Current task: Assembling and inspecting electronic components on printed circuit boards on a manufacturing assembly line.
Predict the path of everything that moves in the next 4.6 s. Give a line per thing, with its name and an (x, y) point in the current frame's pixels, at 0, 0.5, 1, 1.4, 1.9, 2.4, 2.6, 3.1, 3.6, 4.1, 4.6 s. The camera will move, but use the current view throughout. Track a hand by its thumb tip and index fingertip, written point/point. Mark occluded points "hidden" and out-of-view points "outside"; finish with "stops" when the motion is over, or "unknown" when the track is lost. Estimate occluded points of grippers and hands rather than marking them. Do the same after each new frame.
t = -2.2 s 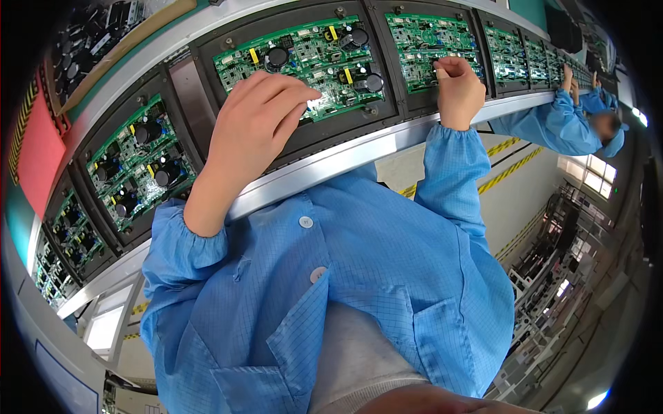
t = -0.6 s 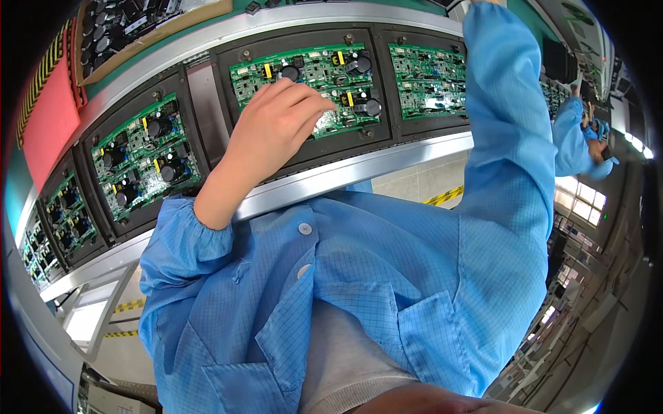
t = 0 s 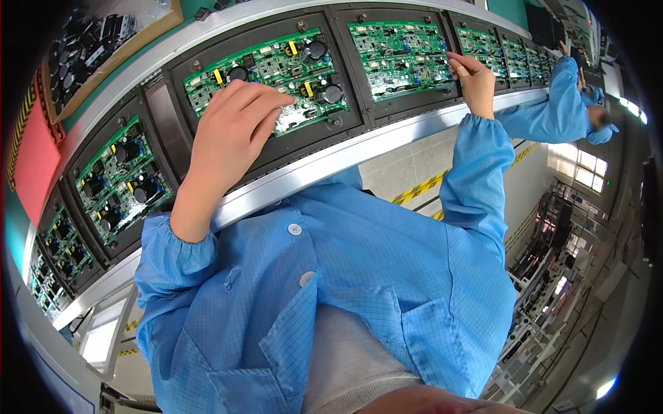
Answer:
small black square component: hidden hidden hidden hidden hidden hidden hidden hidden outside (387, 17) (386, 27)
left hand: (277, 112)/(287, 103) (275, 109)/(287, 96) (285, 109)/(294, 99) (290, 109)/(300, 100) (288, 156)/(303, 144) (235, 131)/(267, 112) (250, 76)/(274, 60) outside outside (387, 22)/(393, 11) (380, 33)/(383, 23)
right hand: (450, 61)/(448, 54) (445, 65)/(447, 60) (443, 68)/(445, 60) (437, 63)/(444, 57) (437, 66)/(439, 58) (433, 62)/(437, 54) (432, 61)/(437, 56) (435, 52)/(443, 48) unknown

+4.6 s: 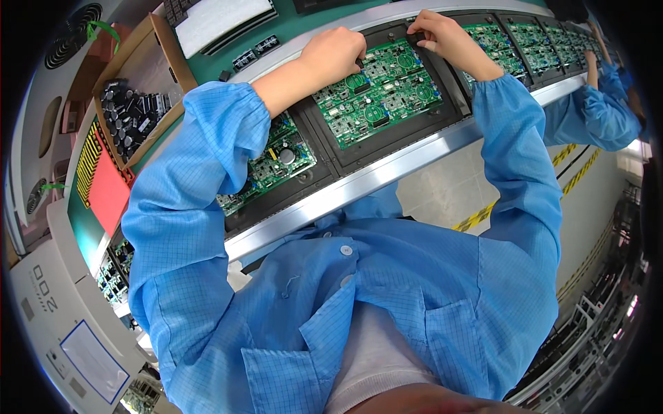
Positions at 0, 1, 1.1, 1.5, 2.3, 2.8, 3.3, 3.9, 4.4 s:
yellow and black transformer: hidden hidden hidden hidden hidden hidden hidden (86, 148) (312, 81)
yellow and black transformer: hidden hidden hidden hidden hidden hidden hidden (86, 158) (307, 82)
yellow and black transformer: hidden hidden hidden hidden hidden hidden (95, 141) (402, 38) (387, 57)
yellow and black transformer: hidden hidden hidden hidden hidden hidden (94, 140) (409, 37) (395, 56)
small black square component: (359, 60) (380, 96) hidden hidden hidden hidden hidden hidden hidden
small black square component: (417, 36) (430, 42) (434, 54) (431, 73) hidden hidden hidden hidden hidden
left hand: (355, 70)/(356, 58) (375, 99)/(379, 92) (374, 101)/(377, 95) (377, 96)/(379, 89) (156, 134)/(156, 118) (91, 190)/(84, 189) (90, 192)/(83, 189) (92, 152)/(83, 148) (315, 87)/(315, 73)
right hand: (419, 42)/(412, 30) (437, 52)/(428, 38) (441, 63)/(434, 50) (437, 76)/(430, 67) (379, 56)/(371, 52) (107, 151)/(97, 147) (99, 143)/(89, 140) (403, 43)/(395, 27) (391, 62)/(384, 47)

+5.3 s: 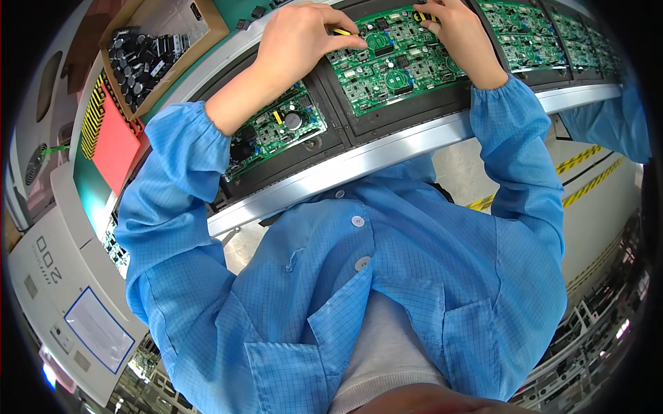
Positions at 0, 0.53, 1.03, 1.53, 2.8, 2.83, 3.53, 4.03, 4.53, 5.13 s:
yellow and black transformer: (355, 59) (371, 75) stops
yellow and black transformer: (429, 18) (430, 17) (447, 51) (438, 52) stops
large black cylindrical capacitor: hidden hidden hidden hidden hidden hidden (266, 73) (361, 43) (365, 26) (373, 35)
large black cylindrical capacitor: hidden hidden hidden hidden hidden hidden (272, 43) outside (445, 14) (443, 17)
left hand: (352, 44)/(349, 29) (370, 83)/(382, 69) (372, 83)/(379, 71) (367, 80)/(379, 67) (180, 35)/(179, 12) (175, 36)/(171, 13) (269, 54)/(289, 45) (370, 38)/(387, 32) (366, 36)/(372, 15) (369, 41)/(383, 22)
right hand: (428, 22)/(421, 9) (427, 20)/(421, 7) (453, 60)/(448, 39) (445, 59)/(442, 45) (451, 61)/(440, 45) (448, 60)/(438, 43) (434, 38)/(414, 2) (447, 6)/outside (452, 23)/(447, 7) (436, 21)/(442, 8)

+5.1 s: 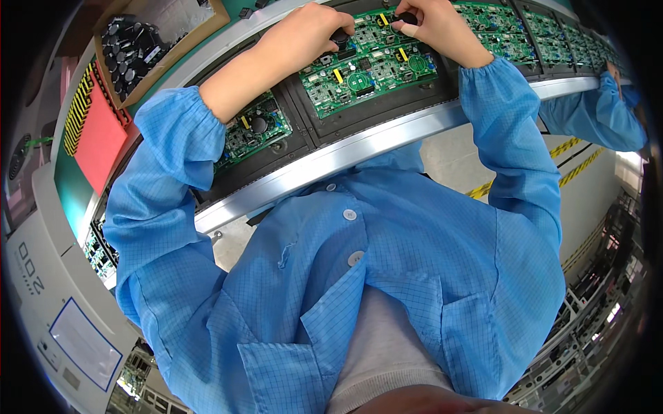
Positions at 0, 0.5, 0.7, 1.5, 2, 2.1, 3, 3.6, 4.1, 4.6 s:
large black cylindrical capacitor: hidden hidden hidden outside outside outside (361, 69) (353, 78) stops
large black cylindrical capacitor: hidden hidden hidden outside outside outside (428, 62) (417, 63) stops
left hand: (337, 44)/(350, 26) (336, 46)/(348, 29) (336, 39)/(350, 23) outside outside outside (364, 82)/(371, 55) (354, 88)/(364, 68) (353, 80)/(363, 69) (363, 67)/(365, 55)
right hand: (400, 22)/(406, 10) (396, 17)/(402, 8) (414, 18)/(418, 3) (448, 69)/(446, 64) (450, 69)/(450, 62) (446, 64)/(446, 55) (435, 73)/(426, 49) (415, 71)/(414, 50) (423, 58)/(423, 37) outside

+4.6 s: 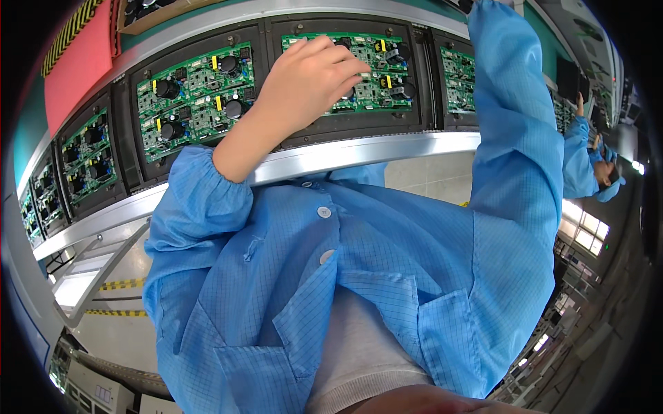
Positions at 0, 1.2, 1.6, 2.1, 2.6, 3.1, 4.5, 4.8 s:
left hand: (355, 81)/(361, 71) (322, 34)/(334, 28) (340, 54)/(353, 48) (339, 58)/(352, 51) (342, 58)/(356, 53) (348, 58)/(363, 53) (370, 68)/(376, 67) (373, 71)/(381, 67)
right hand: outside (488, 7)/(486, 5) (486, 70)/(486, 64) (473, 95)/(476, 88) (469, 98)/(475, 90) (470, 96)/(475, 91) outside (513, 73)/(513, 68)

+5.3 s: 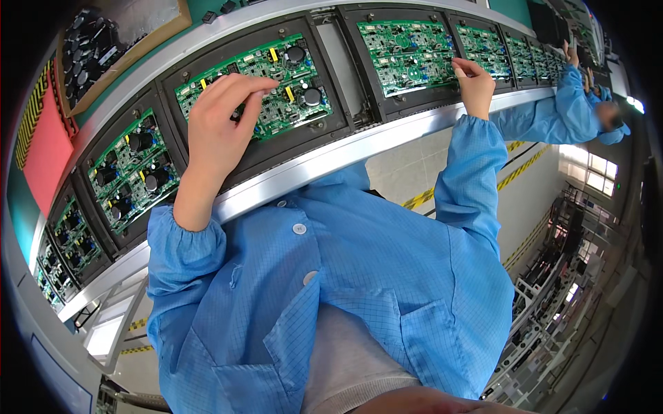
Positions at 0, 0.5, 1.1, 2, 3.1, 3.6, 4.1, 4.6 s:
small black square component: hidden hidden hidden outside (391, 23) (390, 28) (394, 28) (404, 52)
small black square component: hidden hidden hidden outside (434, 28) (440, 53) (440, 56) hidden
left hand: (260, 92)/(272, 84) (265, 91)/(276, 83) (270, 112)/(279, 105) outside (391, 26)/(396, 22) (389, 31)/(394, 22) (392, 31)/(397, 24) (403, 56)/(413, 50)
right hand: (454, 64)/(455, 58) (450, 65)/(454, 58) (448, 60)/(453, 57) outside (438, 35)/(435, 23) (446, 57)/(444, 46) (445, 59)/(443, 49) (472, 65)/(472, 59)

